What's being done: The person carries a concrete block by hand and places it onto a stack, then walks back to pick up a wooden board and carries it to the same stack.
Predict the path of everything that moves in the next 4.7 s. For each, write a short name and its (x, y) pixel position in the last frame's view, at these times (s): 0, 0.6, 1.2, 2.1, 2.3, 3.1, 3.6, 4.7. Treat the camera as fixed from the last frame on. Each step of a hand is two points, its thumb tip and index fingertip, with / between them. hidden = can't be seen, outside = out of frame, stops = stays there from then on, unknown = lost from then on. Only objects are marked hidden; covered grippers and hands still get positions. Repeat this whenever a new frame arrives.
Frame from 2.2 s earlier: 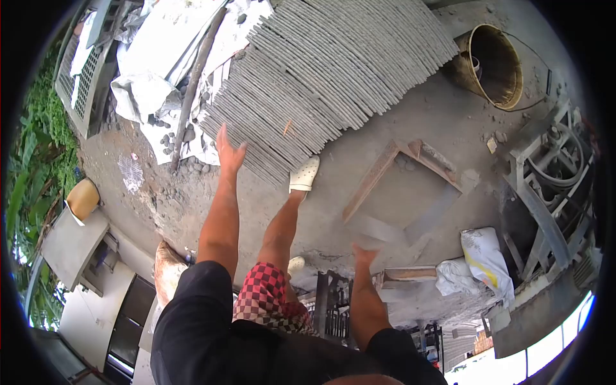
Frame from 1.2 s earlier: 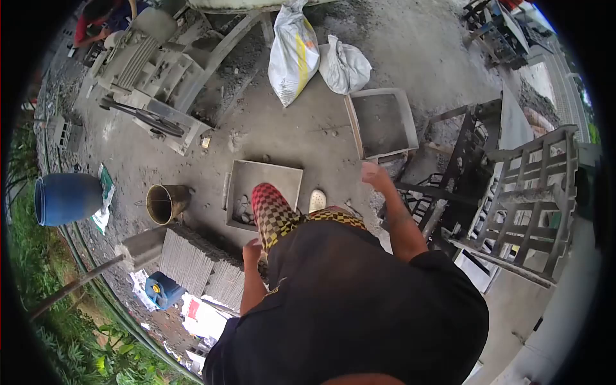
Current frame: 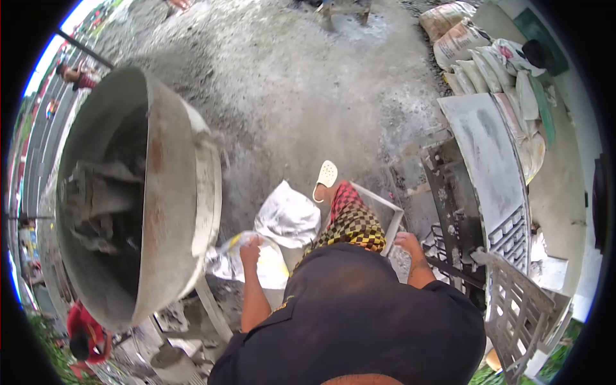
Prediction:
left hand: (258, 237)/(261, 244) (285, 121)/(287, 120) (361, 37)/(361, 36) (393, 8)/(393, 10) outside outside outside outside
right hand: (395, 242)/(397, 233) (394, 72)/(395, 71) (437, 65)/(441, 68) (450, 18)/(448, 19) (445, 9)/(444, 11) outside outside outside

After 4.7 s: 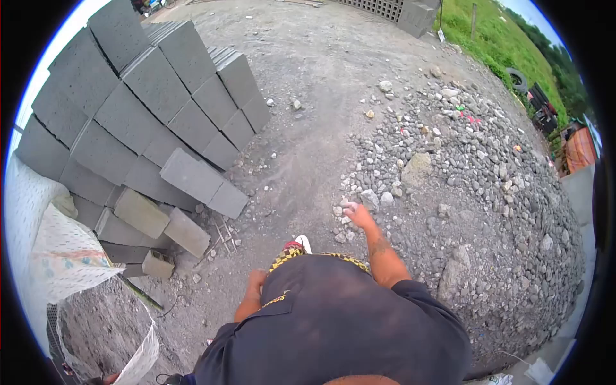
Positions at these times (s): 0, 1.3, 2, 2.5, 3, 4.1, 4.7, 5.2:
left hand: (255, 279)/(254, 276) (283, 23)/(282, 23) (292, 29)/(290, 31) (274, 1)/(273, 2) outside/(279, 1) outside outside outside
right hand: (345, 215)/(348, 209) (363, 74)/(364, 75) (330, 2)/(331, 3) (330, 6)/(331, 8) outside outside outside outside

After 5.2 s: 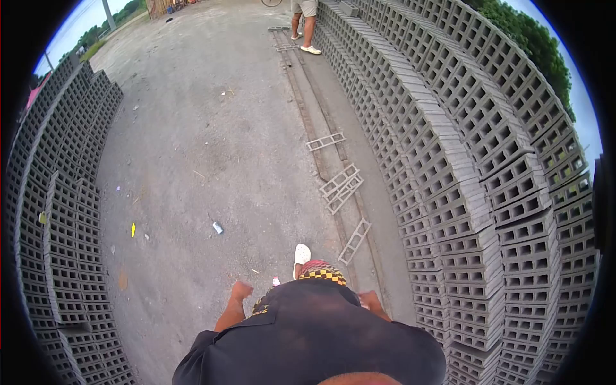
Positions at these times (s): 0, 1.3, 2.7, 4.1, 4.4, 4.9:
left hand: (252, 290)/(250, 289) (237, 91)/(237, 93) (279, 36)/(279, 37) (344, 6)/(343, 7) (341, 6)/(341, 7) (335, 3)/(336, 5)
right hand: (357, 294)/(357, 293) (315, 103)/(315, 105) (333, 34)/(333, 36) (354, 14)/(355, 17) (351, 13)/(352, 15) (344, 9)/(345, 13)

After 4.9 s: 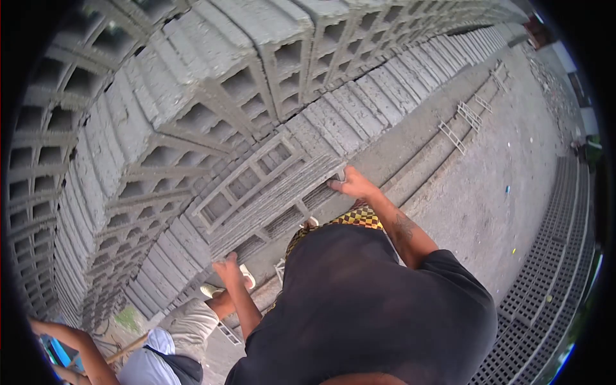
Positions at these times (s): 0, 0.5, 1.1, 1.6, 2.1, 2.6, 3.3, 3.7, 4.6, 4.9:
grey ladder-shaped wooden boards: (279, 209) (420, 189) (503, 187) (532, 186) (551, 172) (561, 158) (564, 141) (567, 136) (568, 124) (570, 127)
left hand: (234, 253)/(225, 247) (375, 190)/(369, 178) (495, 158)/(494, 157) (531, 158)/(530, 158) (549, 153)/(548, 152) (558, 140)/(557, 139) (561, 130)/(560, 129) (564, 125)/(563, 124) (566, 115)/(565, 114) (568, 118)/(568, 118)
right hand: (331, 183)/(336, 172) (458, 203)/(457, 192) (514, 214)/(511, 213) (535, 212)/(532, 214) (557, 193)/(553, 194) (565, 175)/(563, 174) (570, 152)/(568, 152) (573, 147)/(571, 147) (572, 133)/(571, 133) (574, 136)/(573, 136)

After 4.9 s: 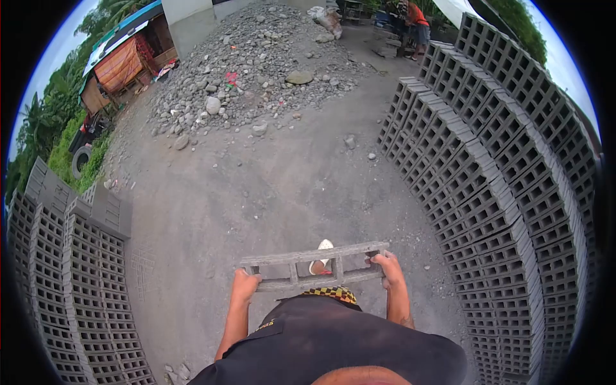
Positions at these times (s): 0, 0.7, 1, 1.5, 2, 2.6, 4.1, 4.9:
grey ladder-shaped wooden boards: (314, 266) (314, 108) (330, 69) (345, 48) (361, 35) (379, 29) (357, 7) (355, 3)
left hand: (258, 278)/(257, 279) (279, 115)/(277, 118) (302, 68)/(300, 71) (325, 45)/(324, 47) (346, 33)/(345, 34) (366, 27)/(364, 28) (349, 6)/(348, 6) (347, 2)/(347, 2)
right hand: (375, 259)/(371, 254) (348, 100)/(346, 103) (359, 70)/(357, 72) (368, 50)/(367, 53) (379, 37)/(378, 39) (392, 29)/(392, 32) (366, 7)/(366, 9) (363, 3)/(363, 4)

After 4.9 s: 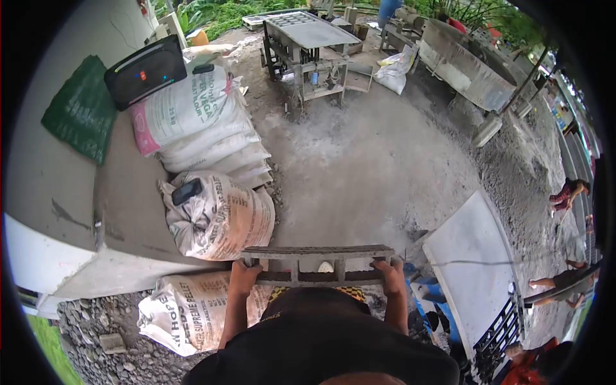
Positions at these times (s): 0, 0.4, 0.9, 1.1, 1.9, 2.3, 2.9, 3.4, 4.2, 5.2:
grey ladder-shaped wooden boards: (318, 265) (329, 147) (365, 83) (390, 67) (403, 37) (394, 25) (365, 11) (350, 7) (332, 7) (315, 3)
left hand: (260, 266)/(258, 265) (283, 144)/(280, 150) (338, 70)/(335, 73) (364, 57)/(363, 59) (388, 31)/(385, 34) (380, 21)/(378, 24) (354, 10)/(353, 12) (340, 7)/(339, 8) (319, 9)/(318, 10) (306, 2)/(306, 3)
right hand: (380, 264)/(377, 258) (378, 149)/(376, 151) (402, 99)/(402, 101) (420, 76)/(418, 79) (424, 41)/(424, 43) (409, 26)/(408, 28) (378, 10)/(378, 11) (361, 6)/(361, 8) (343, 4)/(344, 6) (323, 3)/(325, 5)

